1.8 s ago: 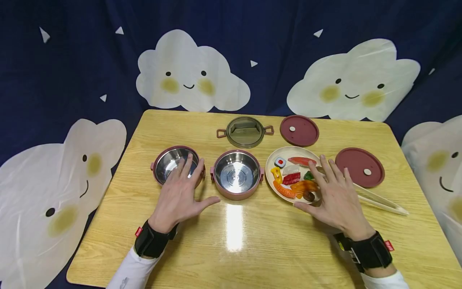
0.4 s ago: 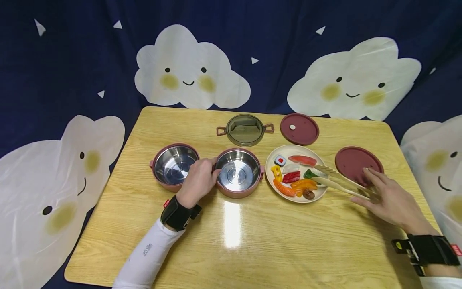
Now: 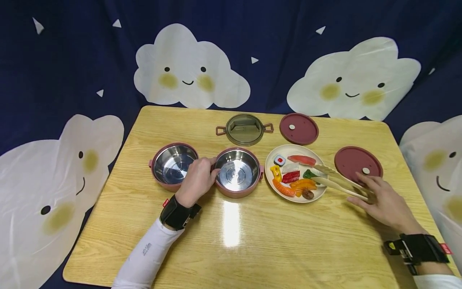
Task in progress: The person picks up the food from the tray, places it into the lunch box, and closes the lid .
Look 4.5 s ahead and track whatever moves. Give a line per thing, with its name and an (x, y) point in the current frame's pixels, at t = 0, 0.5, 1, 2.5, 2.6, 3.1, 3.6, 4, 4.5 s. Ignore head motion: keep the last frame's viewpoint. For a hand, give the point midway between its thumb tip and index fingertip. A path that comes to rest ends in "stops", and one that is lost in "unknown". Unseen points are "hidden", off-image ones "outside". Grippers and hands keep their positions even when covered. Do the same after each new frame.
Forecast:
cream plastic tongs: (359, 190) (358, 191) (360, 192) (367, 162) (366, 162) (360, 161) (363, 161) (366, 162) (369, 159)
right hand: (354, 186) (352, 190) (353, 191) (353, 166) (351, 165) (351, 163) (349, 164) (348, 163) (353, 162)

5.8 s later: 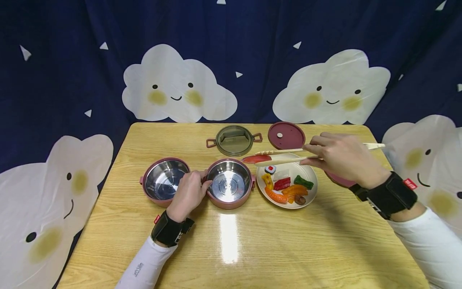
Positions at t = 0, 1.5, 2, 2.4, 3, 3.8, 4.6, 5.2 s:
cream plastic tongs: (314, 153) (263, 166) (261, 166) (261, 166) (270, 160) (303, 149) (316, 158) (315, 162)
red fish sushi toy: (257, 159) (227, 175) stops
right hand: (306, 157) (264, 170) (262, 170) (261, 169) (270, 165) (298, 154) (313, 165) (311, 168)

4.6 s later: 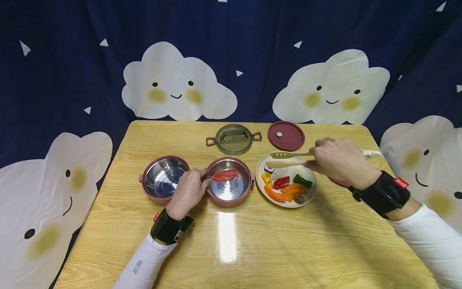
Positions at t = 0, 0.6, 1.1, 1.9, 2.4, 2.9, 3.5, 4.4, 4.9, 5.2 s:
cream plastic tongs: (316, 157) (315, 161) (315, 163) (314, 163) (314, 163) (323, 158) (320, 154) (276, 174) (264, 176) (260, 176)
maki roll toy with red center: (269, 169) (269, 169) (269, 169) (269, 165) (270, 166) (271, 160) (262, 156) (228, 183) (221, 186) (218, 186)
right hand: (313, 164) (311, 167) (312, 169) (310, 169) (311, 168) (317, 163) (312, 158) (275, 177) (262, 179) (258, 179)

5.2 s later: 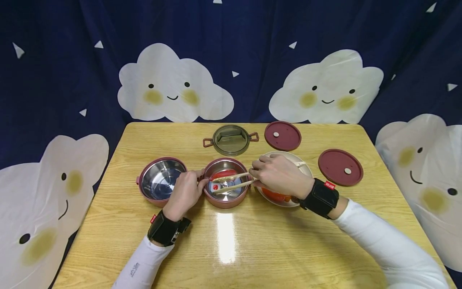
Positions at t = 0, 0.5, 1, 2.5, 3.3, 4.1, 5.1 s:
cream plastic tongs: (257, 177) (253, 176) (258, 171) (323, 154) (325, 155) (325, 155) (323, 152)
right hand: (255, 180) (253, 178) (256, 175) (315, 160) (319, 161) (320, 163) (318, 157)

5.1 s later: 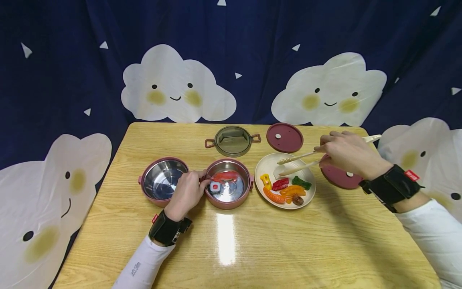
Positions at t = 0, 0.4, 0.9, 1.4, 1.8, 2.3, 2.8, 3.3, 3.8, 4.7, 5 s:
cream plastic tongs: (325, 154) (323, 155) (321, 152) (314, 150) (317, 150) (320, 151) (324, 150) (314, 153) (284, 158) (265, 170) (264, 171)
white sushi toy: (280, 170) (280, 170) (280, 170) (280, 170) (279, 169) (280, 168) (276, 164) (260, 167) (237, 176) (229, 186) (229, 186)
right hand: (320, 159) (319, 159) (316, 159) (312, 159) (313, 159) (316, 160) (316, 156) (305, 157) (280, 164) (266, 177) (265, 177)

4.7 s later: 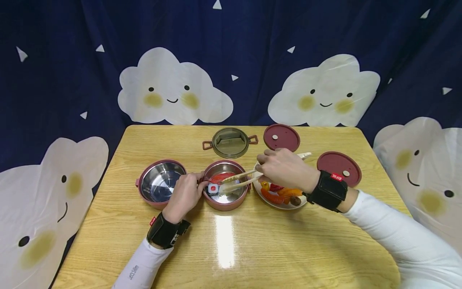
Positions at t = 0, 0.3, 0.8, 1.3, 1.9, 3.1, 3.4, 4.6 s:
cream plastic tongs: (262, 171) (261, 172) (274, 165) (305, 154) (309, 166) (303, 170) stops
yellow toy food piece: (263, 184) (263, 184) (263, 184) (263, 184) (263, 184) (260, 179) (260, 178) (260, 174)
right hand: (264, 177) (263, 177) (271, 172) (295, 162) (307, 174) (301, 177) stops

